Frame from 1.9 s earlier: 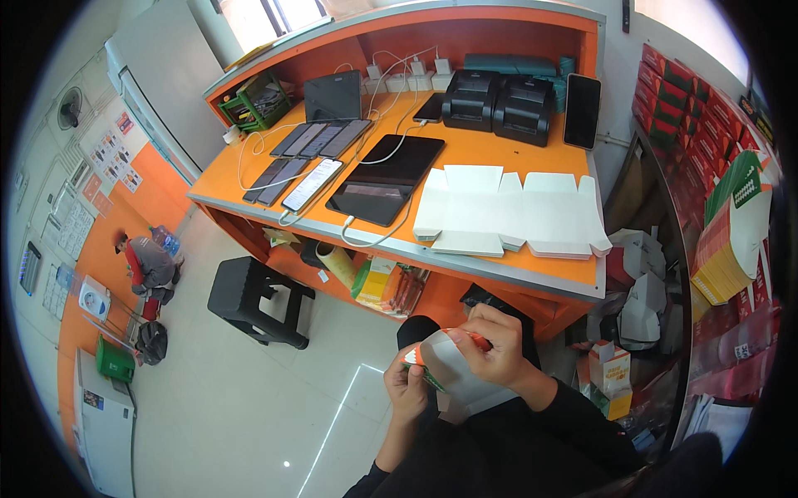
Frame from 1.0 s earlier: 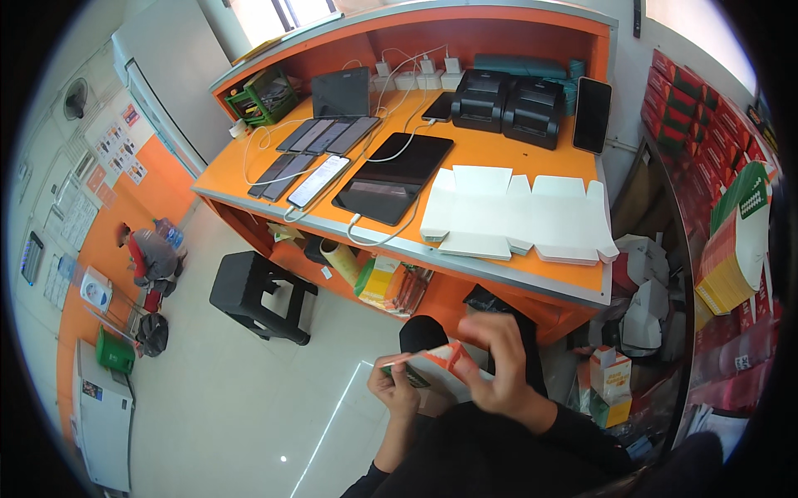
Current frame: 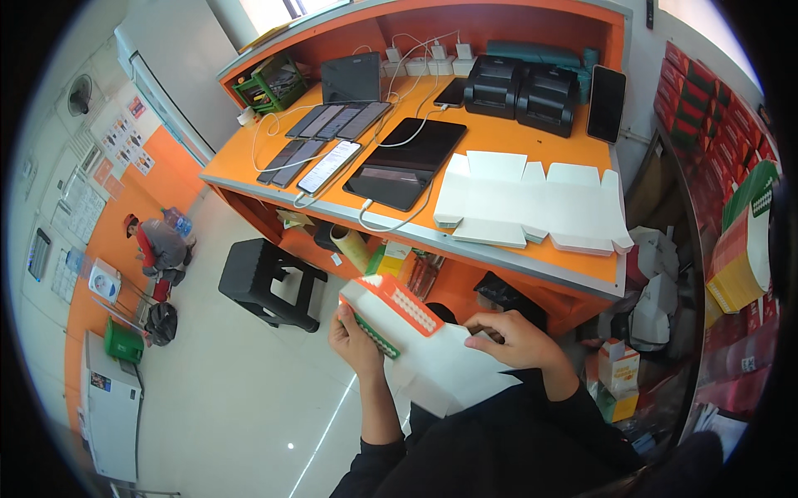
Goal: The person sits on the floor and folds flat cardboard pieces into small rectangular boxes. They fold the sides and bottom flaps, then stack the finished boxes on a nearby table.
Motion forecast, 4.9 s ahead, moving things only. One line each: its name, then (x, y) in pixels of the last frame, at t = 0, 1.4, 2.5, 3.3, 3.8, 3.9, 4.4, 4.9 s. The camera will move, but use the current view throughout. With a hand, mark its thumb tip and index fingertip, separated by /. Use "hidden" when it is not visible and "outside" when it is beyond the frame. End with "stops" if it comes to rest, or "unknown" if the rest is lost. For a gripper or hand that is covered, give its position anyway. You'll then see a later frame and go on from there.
printed cardboard food box: (424, 346) (398, 357) (410, 368) (408, 329) (436, 336) (440, 343) (416, 305) (410, 312)
left hand: (342, 307)/(356, 301) (445, 340)/(438, 330) (443, 348)/(433, 332) (469, 347)/(452, 317) (454, 352)/(445, 326) (445, 353)/(433, 332) (451, 347)/(445, 341) (447, 344)/(447, 340)
right hand: (470, 338)/(468, 332) (458, 328)/(456, 326) (459, 337)/(459, 329) (461, 316)/(466, 304) (462, 328)/(461, 311) (464, 326)/(461, 312) (456, 326)/(459, 309) (460, 332)/(468, 309)

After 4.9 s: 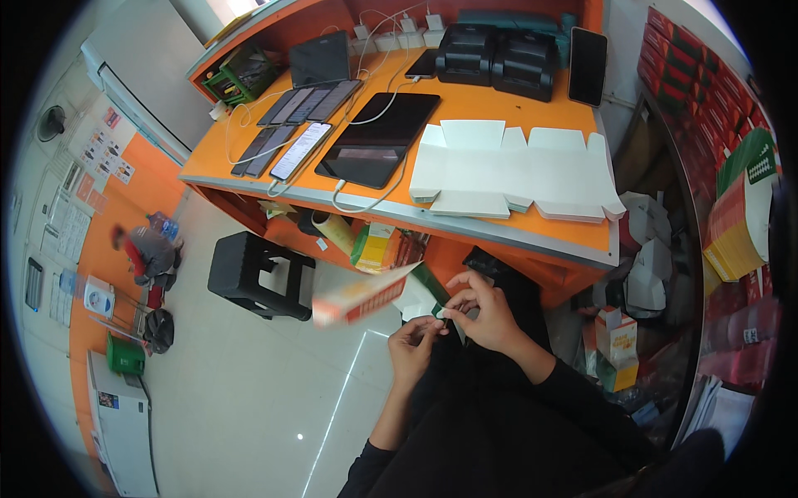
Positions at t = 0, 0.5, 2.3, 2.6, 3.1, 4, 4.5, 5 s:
printed cardboard food box: (394, 294) (388, 346) (390, 305) (396, 295) (386, 311) (405, 318) (405, 331) (422, 338)
left hand: (437, 324)/(436, 319) (435, 329)/(432, 323) (447, 323)/(437, 307) (451, 323)/(440, 307) (454, 324)/(441, 302) (397, 354)/(389, 352) (400, 374)/(404, 373) (402, 376)/(407, 374)
right hand: (448, 311)/(454, 287) (447, 318)/(457, 300) (457, 309)/(454, 305) (460, 314)/(456, 308) (457, 321)/(455, 313) (445, 325)/(447, 321) (411, 370)/(416, 368) (415, 370)/(413, 368)

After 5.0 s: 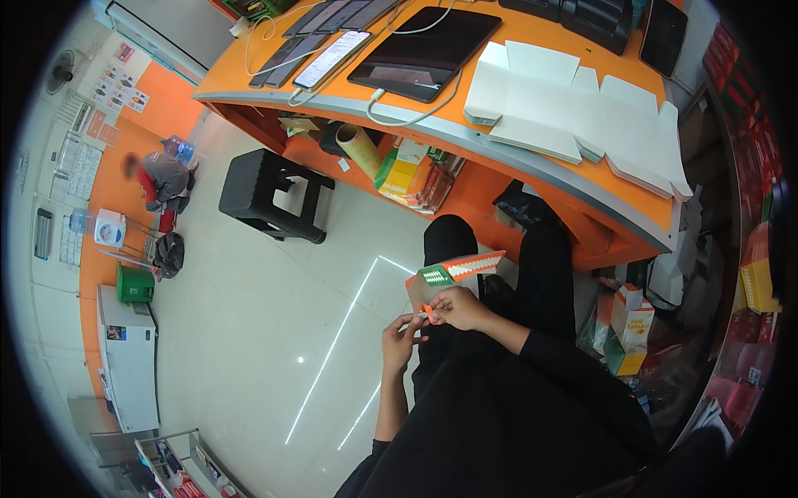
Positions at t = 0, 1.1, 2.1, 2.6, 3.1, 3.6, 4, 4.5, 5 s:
printed cardboard food box: (444, 279) (449, 279) (451, 276) (451, 265) (455, 267) (456, 274) (452, 274) (458, 265) (456, 274)
left hand: (417, 318)/(422, 316) (415, 313)/(415, 312) (414, 308)/(412, 308) (415, 306)/(414, 305) (420, 304)/(418, 303) (425, 307)/(419, 304) (423, 309)/(419, 307) (426, 313)/(423, 311) (427, 293)/(425, 287)
right hand: (432, 314)/(429, 311) (426, 309)/(427, 309) (425, 307)/(424, 307) (424, 306)/(423, 304) (423, 299)/(422, 301) (427, 301)/(427, 300) (423, 282)/(434, 280) (429, 268)/(435, 273) (438, 286)/(440, 282)

